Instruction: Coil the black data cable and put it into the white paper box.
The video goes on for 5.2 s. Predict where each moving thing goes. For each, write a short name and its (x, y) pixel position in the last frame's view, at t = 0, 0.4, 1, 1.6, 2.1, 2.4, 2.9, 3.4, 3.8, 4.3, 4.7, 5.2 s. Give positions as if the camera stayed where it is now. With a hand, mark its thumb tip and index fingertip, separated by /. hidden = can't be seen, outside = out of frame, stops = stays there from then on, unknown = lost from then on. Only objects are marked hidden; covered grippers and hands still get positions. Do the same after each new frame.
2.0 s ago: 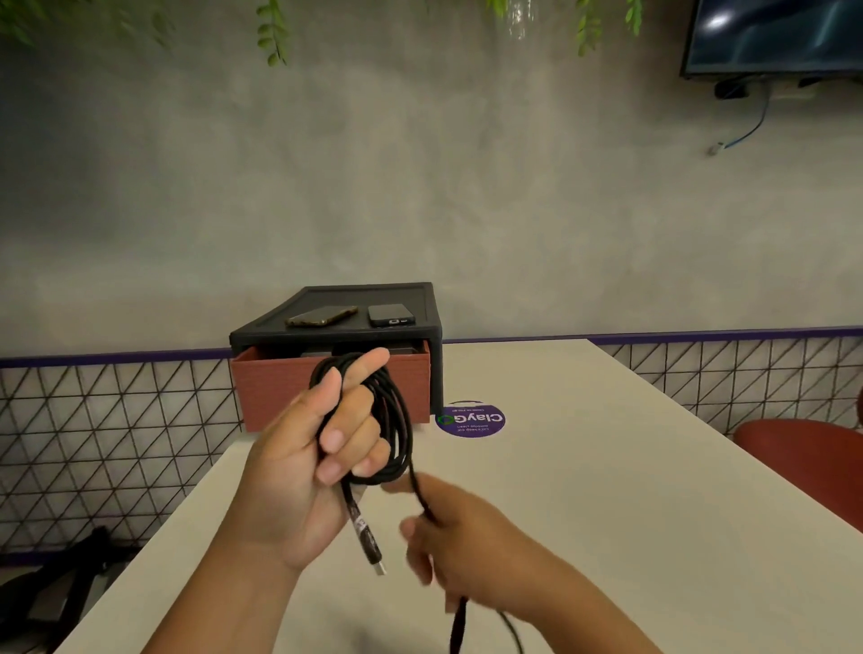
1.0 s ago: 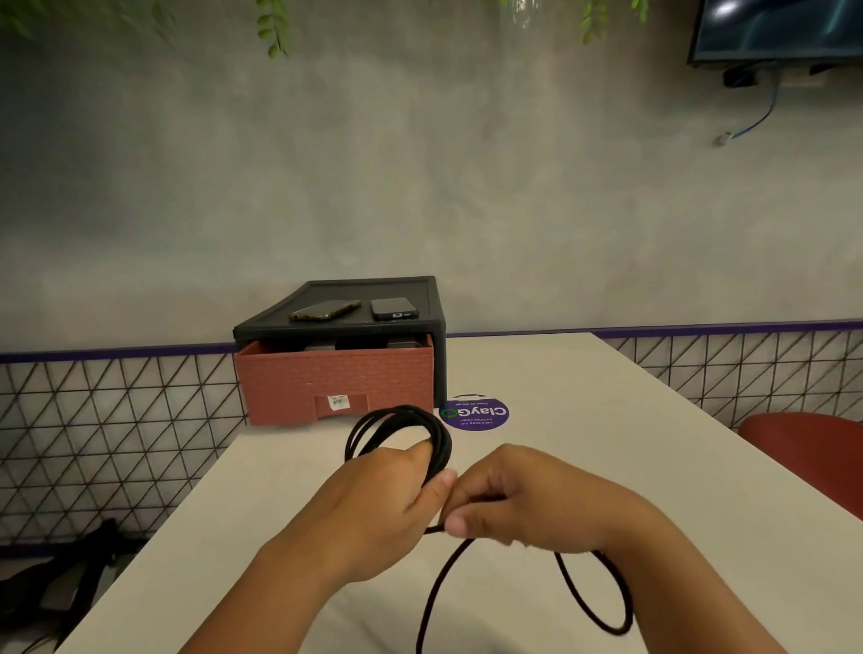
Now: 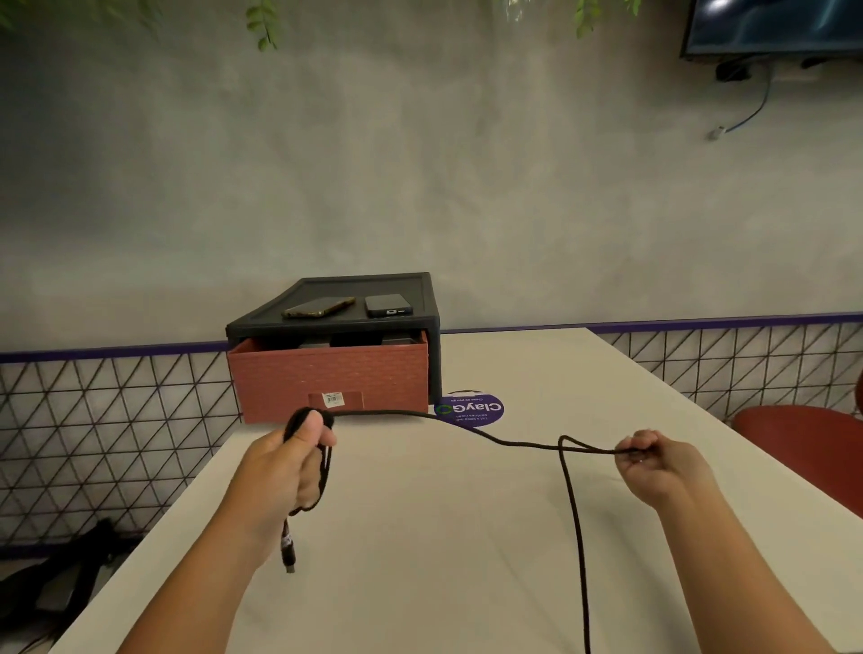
black data cable: (321, 445) (302, 432) (297, 417) (330, 418) (376, 425) (350, 418) (356, 418) (381, 438) (379, 431) (371, 453) (412, 451) (376, 326)
left hand: (316, 415)/(333, 445) (319, 412)/(329, 444) (260, 361)/(289, 392) (291, 358)/(324, 391) (319, 361)/(352, 387) (321, 373)/(361, 343) (409, 438)/(407, 455) (439, 467)/(426, 424) (404, 451)/(408, 447) (375, 498)/(366, 493) (383, 413)/(420, 406) (344, 293)/(384, 259)
right hand: (639, 442)/(654, 436) (562, 443)/(560, 446) (589, 382)/(575, 386) (494, 420)/(471, 398) (464, 368)/(439, 367) (395, 511)/(370, 496) (415, 494)/(398, 507) (469, 467)/(457, 452) (516, 473)/(476, 470) (559, 361)/(558, 366) (534, 356)/(551, 391) (435, 440)/(450, 441)

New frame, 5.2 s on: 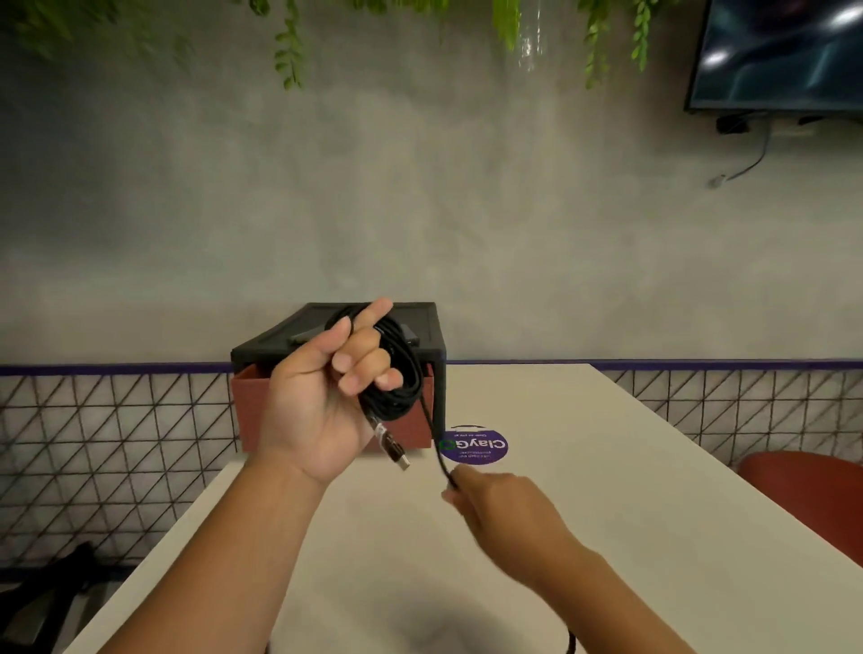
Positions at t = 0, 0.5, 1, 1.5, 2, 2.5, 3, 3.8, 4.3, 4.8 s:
black data cable: (388, 364) (389, 395) (436, 429) (384, 424) (327, 416) (328, 429) (410, 478) (445, 492) (449, 475) (451, 479)
left hand: (362, 334)/(401, 299) (437, 424)/(441, 414) (474, 450)/(489, 450) (361, 363)/(383, 395) (282, 377)/(299, 369) (339, 370)/(339, 353) (438, 443)/(477, 473) (441, 454)/(418, 490) (436, 441)/(434, 429) (436, 428)/(416, 422)
right hand: (442, 483)/(457, 484) (425, 530)/(392, 493) (545, 430)/(515, 394) (572, 421)/(546, 399) (545, 443)/(535, 424) (414, 617)/(355, 598) (488, 440)/(462, 433) (422, 457)/(431, 454) (467, 445)/(452, 442) (443, 486)/(429, 456)

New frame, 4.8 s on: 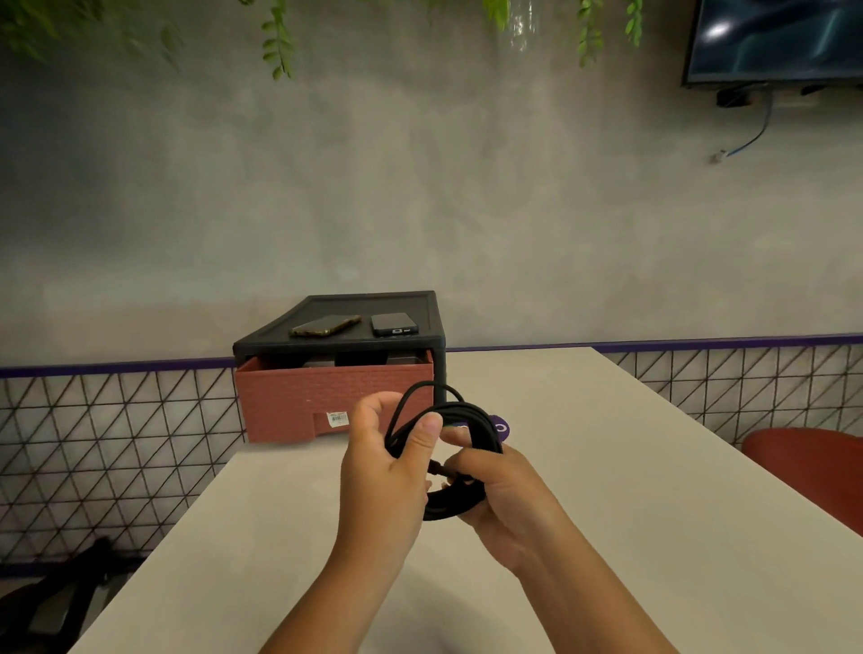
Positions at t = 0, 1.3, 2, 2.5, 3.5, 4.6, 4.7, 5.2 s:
black data cable: (448, 458) (402, 500) (421, 468) (430, 471) (395, 455) (440, 498) (445, 502) (466, 523)
left hand: (432, 410)/(411, 404) (405, 428)/(394, 467) (413, 409)/(414, 441) (432, 420)/(408, 468) (385, 401)/(375, 424) (424, 443)/(418, 481) (424, 446)/(427, 480) (455, 489)/(455, 515)
right hand: (441, 466)/(427, 438) (561, 429)/(530, 410) (454, 443)/(435, 443) (442, 469)/(444, 462) (500, 435)/(478, 430) (454, 480)/(441, 482) (461, 479)/(448, 478) (484, 524)/(484, 516)

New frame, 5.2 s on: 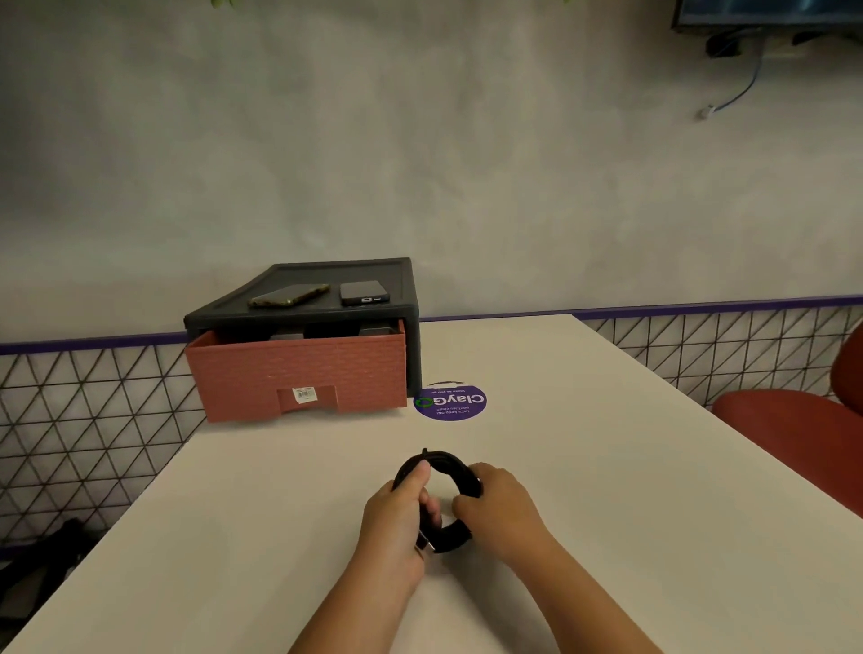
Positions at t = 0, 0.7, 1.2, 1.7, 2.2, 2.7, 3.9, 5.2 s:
black data cable: (438, 500) (483, 480) (486, 478) (484, 476) (465, 478) stops
red plastic drawer: (302, 375) (302, 375) (302, 375) (302, 375) (302, 375) (302, 375) (254, 479) (235, 478)
white paper box: hidden hidden hidden hidden hidden hidden (227, 421) (260, 404)
left hand: (427, 466)/(426, 494) (475, 464)/(457, 432) (498, 480)/(463, 434) (497, 476)/(461, 431) (418, 435)/(405, 414) (298, 362)/(310, 386) (224, 459)/(264, 477) (245, 404)/(237, 405)
right hand: (458, 501)/(458, 492) (481, 457)/(470, 423) (479, 454)/(465, 429) (489, 421)/(477, 416) (493, 405)/(479, 402) (425, 329)/(429, 314) (385, 317)/(403, 300) (340, 447)/(369, 447)

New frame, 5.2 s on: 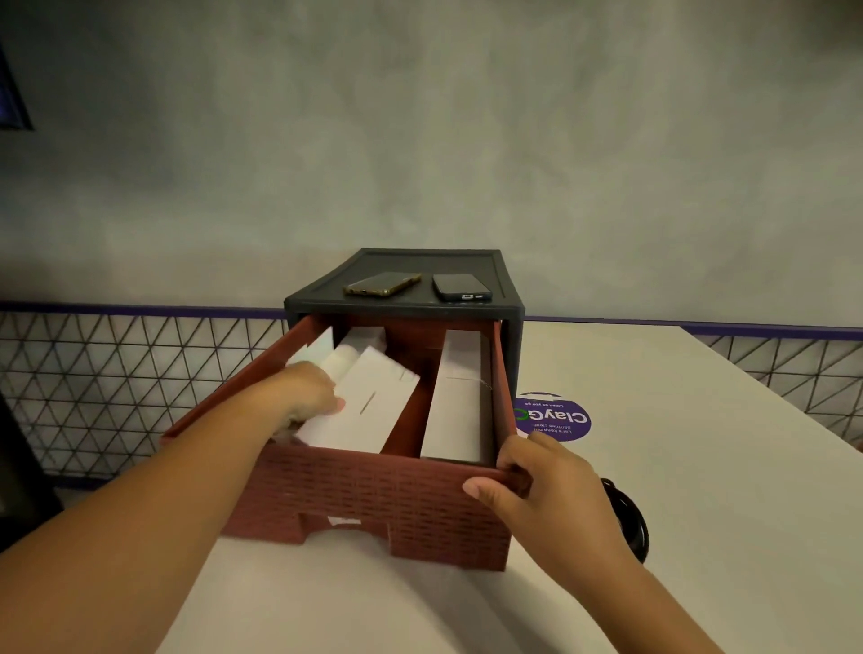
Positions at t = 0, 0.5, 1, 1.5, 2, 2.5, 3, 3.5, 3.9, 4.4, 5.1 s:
black data cable: (624, 522) (624, 522) (624, 522) (624, 522) (599, 527) (596, 526) (598, 508) (545, 457) (522, 502) (524, 495) hidden
red plastic drawer: (351, 496) (402, 438) (389, 380) stops
white paper box: (357, 401) (380, 320) (440, 501) (465, 489) (458, 488) (457, 483) (455, 483) (529, 524) (537, 534) (522, 542) (528, 539)
left hand: (345, 400)/(336, 399) (336, 333)/(352, 333) (423, 477)/(441, 453) (435, 489)/(430, 456) (420, 515)/(404, 428) (416, 512)/(404, 424) (414, 510)/(403, 423) (478, 533)/(469, 432) (485, 537)/(477, 437) (471, 512)/(463, 458) (467, 503)/(452, 463)
right hand: (460, 474)/(496, 481) (469, 397)/(494, 404) (479, 356)/(487, 349) (525, 492)/(515, 437) (586, 502)/(561, 450) (625, 509)/(584, 507) (630, 517)/(599, 501) (572, 458)/(558, 443) (533, 495)/(503, 478) (533, 516)/(539, 498) (567, 502)/(604, 461)

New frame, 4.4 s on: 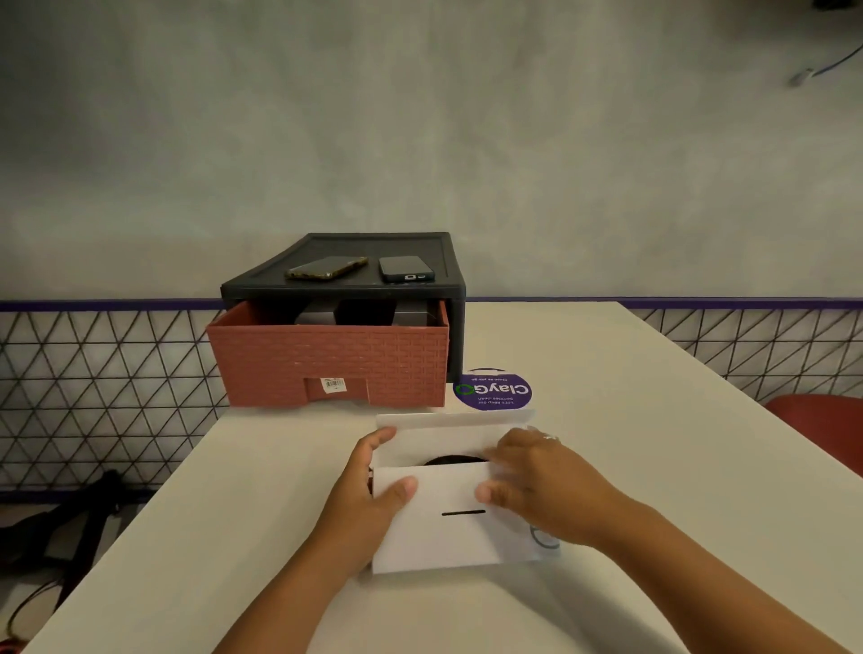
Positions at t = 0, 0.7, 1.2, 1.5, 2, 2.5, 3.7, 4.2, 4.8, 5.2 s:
white paper box: (458, 504) (466, 501) (466, 510) (466, 526) (458, 519) (468, 549) (501, 470) (509, 411) (509, 413) (509, 401)
left hand: (411, 482)/(403, 431) (408, 474)/(395, 438) (410, 482)/(387, 434) (433, 483)/(409, 452) (428, 478)/(404, 445) (452, 521)/(407, 487) (560, 461)/(480, 423) (509, 428)/(504, 390) (476, 443)/(472, 426) (340, 352)/(344, 389)
right hand: (466, 479)/(475, 463) (500, 465)/(536, 426) (492, 474)/(519, 421) (480, 468)/(493, 462) (470, 494)/(490, 458) (502, 499)/(516, 497) (520, 549)/(518, 464) (514, 440)/(505, 400) (509, 434)/(518, 402) (496, 362)/(508, 343)

